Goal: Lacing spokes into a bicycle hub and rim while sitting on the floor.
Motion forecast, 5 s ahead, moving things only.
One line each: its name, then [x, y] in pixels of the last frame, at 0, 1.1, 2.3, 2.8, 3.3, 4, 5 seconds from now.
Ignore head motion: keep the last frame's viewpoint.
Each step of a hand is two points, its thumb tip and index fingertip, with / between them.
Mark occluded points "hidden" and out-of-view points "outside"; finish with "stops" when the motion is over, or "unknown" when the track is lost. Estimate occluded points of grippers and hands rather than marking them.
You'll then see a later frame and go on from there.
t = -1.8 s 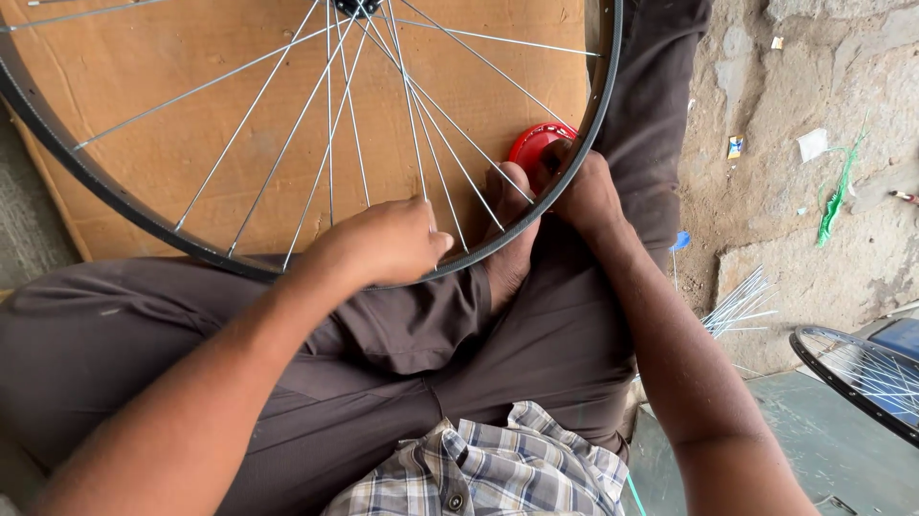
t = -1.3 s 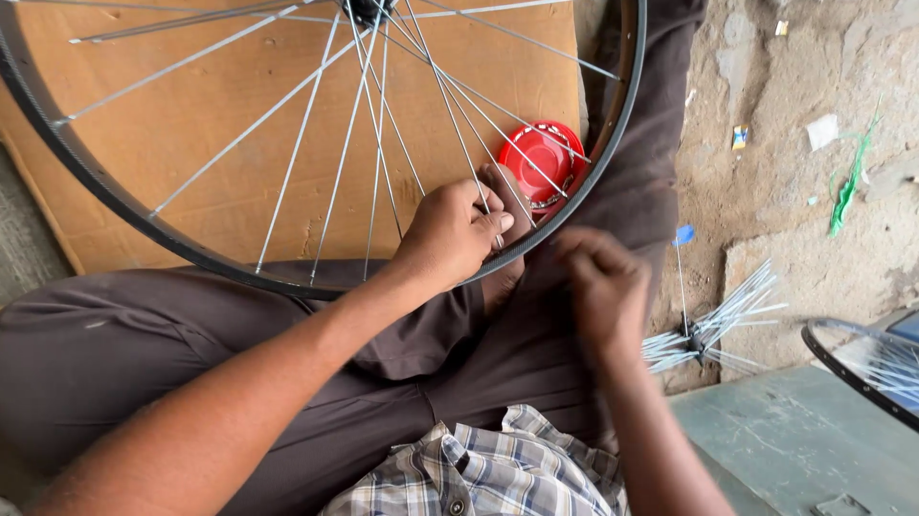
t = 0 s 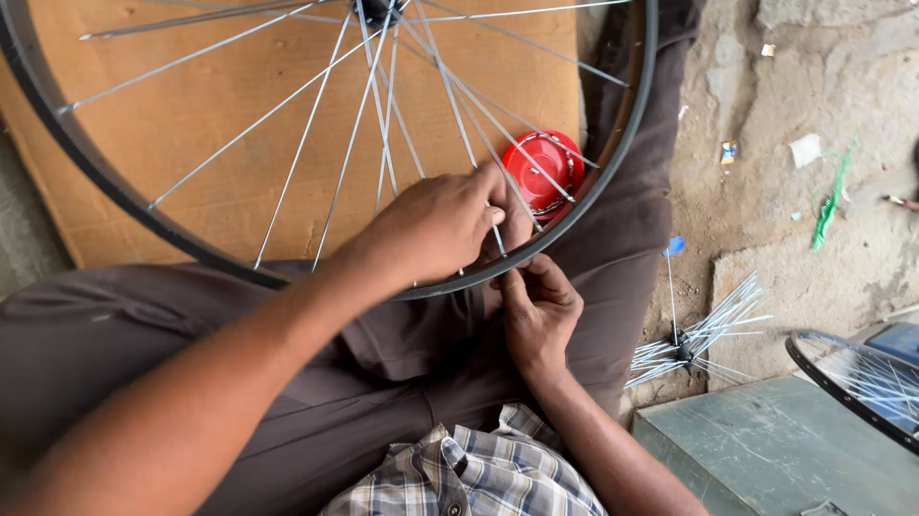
black-rimmed bicycle wheel with silver spokes: [379, 11] [384, 7] outside outside outside outside outside
left hand: [501, 206]/[489, 205] [502, 233]/[488, 238] [497, 243]/[477, 243] [369, 211]/[362, 219] [356, 78]/[355, 69] [374, 5]/[390, 27] [361, 22]/[384, 35]
right hand: [503, 269]/[504, 263] [503, 267]/[504, 260] [559, 256]/[557, 240] [472, 260]/[471, 227] [454, 80]/[461, 74] [478, 65]/[471, 57] [589, 20]/[594, 39]

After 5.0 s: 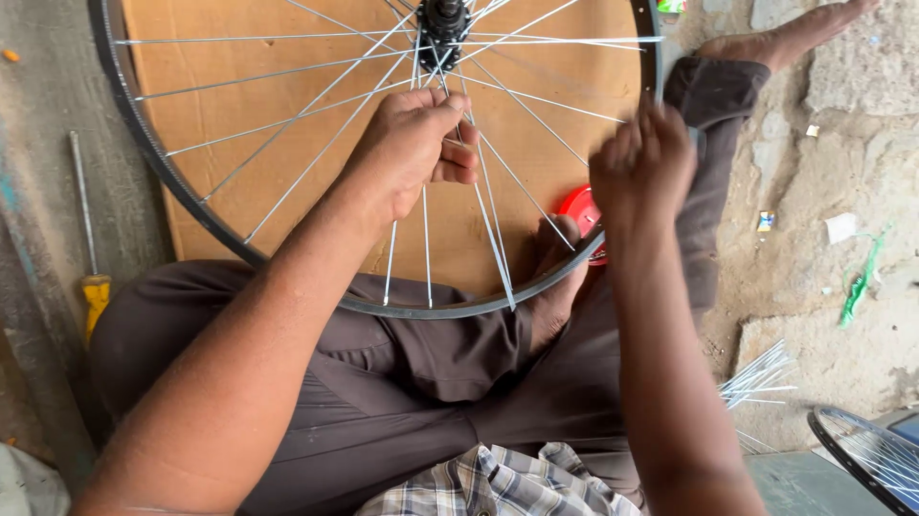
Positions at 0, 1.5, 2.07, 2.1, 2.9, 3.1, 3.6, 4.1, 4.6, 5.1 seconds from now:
black-rimmed bicycle wheel with silver spokes: [439, 40] [441, 71] [446, 75] [447, 75] [437, 79] [436, 80] [444, 71] stops
left hand: [453, 98]/[470, 108] [559, 255]/[556, 238] [556, 257]/[556, 247] [555, 257]/[555, 247] [562, 244]/[554, 237] [561, 254]/[555, 238] [561, 253]/[538, 232] [554, 253]/[533, 231] [563, 256]/[533, 228] [483, 309]/[470, 309]
right hand: [654, 106]/[657, 123] [585, 285]/[591, 285] [577, 280]/[595, 274] [575, 280]/[598, 270] [564, 282]/[571, 275] [566, 281]/[569, 272] [623, 248]/[627, 235] [615, 208]/[620, 204] [588, 234]/[587, 220] [643, 263]/[649, 255]

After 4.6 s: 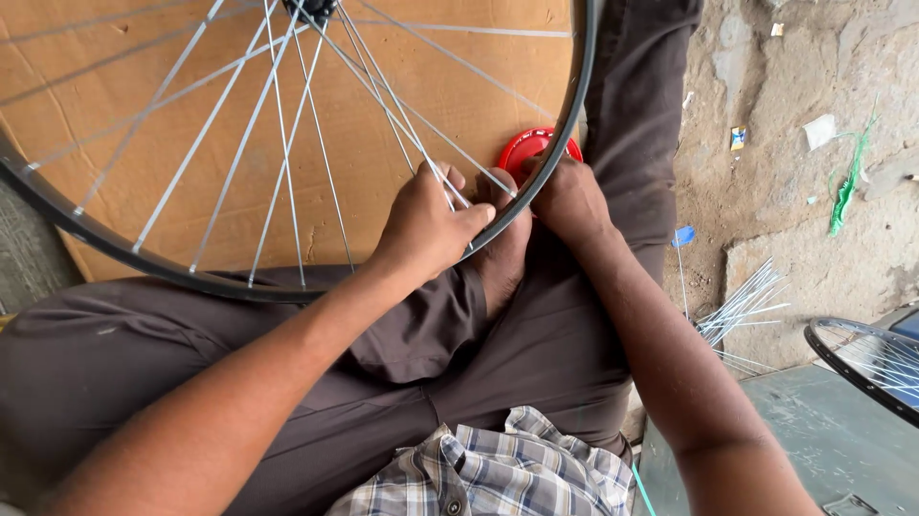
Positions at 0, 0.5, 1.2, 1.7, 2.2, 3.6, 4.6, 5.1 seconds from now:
black-rimmed bicycle wheel with silver spokes: [312, 10] [313, 15] [331, 43] [334, 34] [345, 39] [331, 24] [339, 37] [337, 35]
left hand: [488, 209]/[454, 183] [412, 280]/[402, 283] [491, 186]/[478, 178] [496, 180]/[481, 176] [504, 190]/[485, 181] [487, 180]/[472, 172] stops
right hand: [525, 182]/[523, 168] [583, 203]/[589, 194] [552, 274]/[542, 263] [517, 227]/[526, 227] [510, 226]/[510, 224] [520, 245]/[511, 234] [509, 225]/[518, 223] [509, 224]/[518, 226]

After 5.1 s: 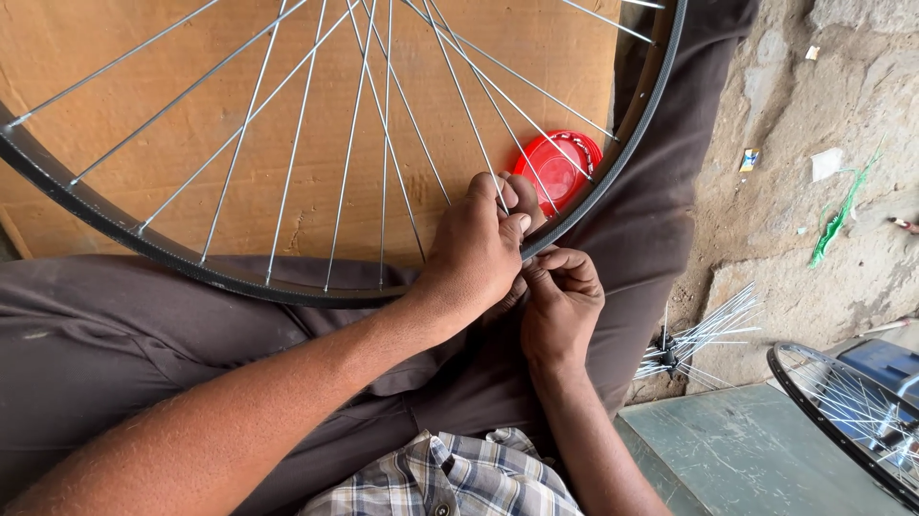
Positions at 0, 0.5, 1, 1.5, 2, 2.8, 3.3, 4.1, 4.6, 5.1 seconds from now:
black-rimmed bicycle wheel with silver spokes: [379, 7] [382, 4] outside outside outside outside outside outside outside outside
left hand: [524, 214]/[510, 202] [510, 247]/[498, 217] [515, 242]/[501, 235] [520, 243]/[498, 236] [518, 238]/[489, 240] [427, 92]/[415, 84] [438, 78]/[459, 100] [508, 190]/[513, 199] [506, 200]/[509, 218] [506, 200]/[501, 219]
right hand: [533, 257]/[543, 261] [526, 254]/[529, 242] [516, 262]/[523, 249] [514, 263]/[517, 255] [593, 204]/[593, 151] outside [604, 140]/[593, 148] [552, 203]/[556, 198] [584, 217]/[580, 205] [536, 246]/[542, 248]

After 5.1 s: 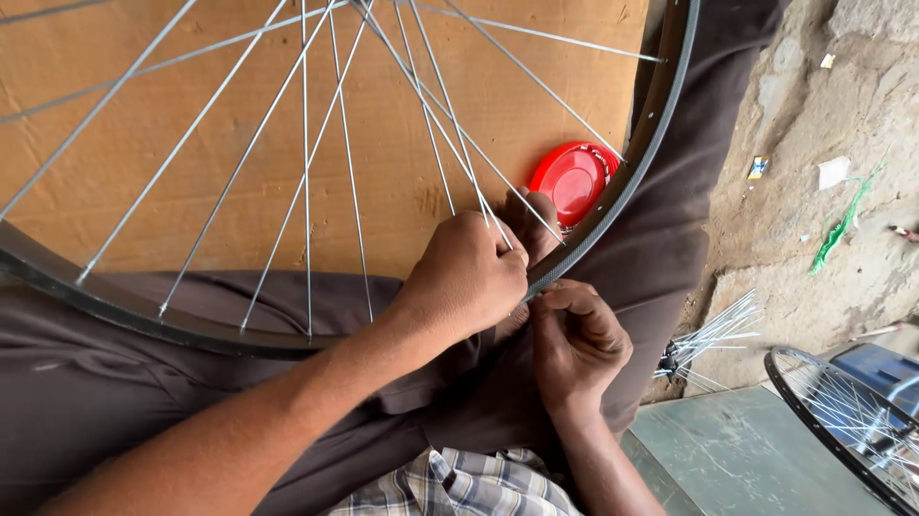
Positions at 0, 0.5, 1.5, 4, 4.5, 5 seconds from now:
black-rimmed bicycle wheel with silver spokes: [349, 6] [367, 5] outside outside outside outside
left hand: [509, 255]/[503, 275] [514, 264]/[510, 282] [528, 273]/[530, 272] [561, 270]/[557, 222] [558, 275]/[562, 228] [555, 272]/[558, 255]
right hand: [540, 298]/[546, 301] [531, 290]/[541, 277] [543, 297]/[550, 282] unknown

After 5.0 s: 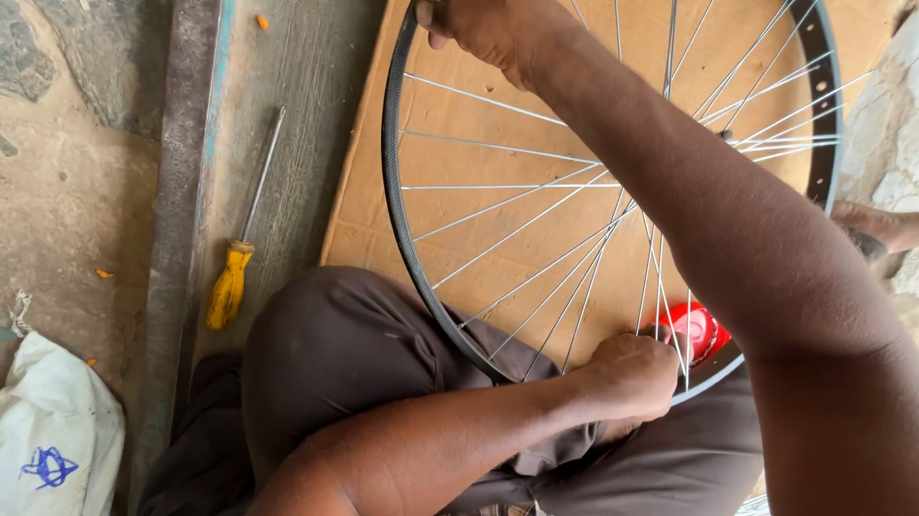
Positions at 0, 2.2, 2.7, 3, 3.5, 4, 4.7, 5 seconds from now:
black-rimmed bicycle wheel with silver spokes: [646, 161] [640, 151] [644, 150] [653, 157] [623, 156] [604, 197] [615, 203] [616, 207]
left hand: [654, 387]/[654, 374] [656, 368]/[654, 366] [648, 373]/[655, 365] [645, 375]/[656, 369] [646, 376]/[636, 374] [636, 363]/[638, 360] [659, 382]/[658, 385] [667, 386]/[665, 388]
right hand: [426, 32]/[432, 45] [416, 119]/[416, 105] unknown

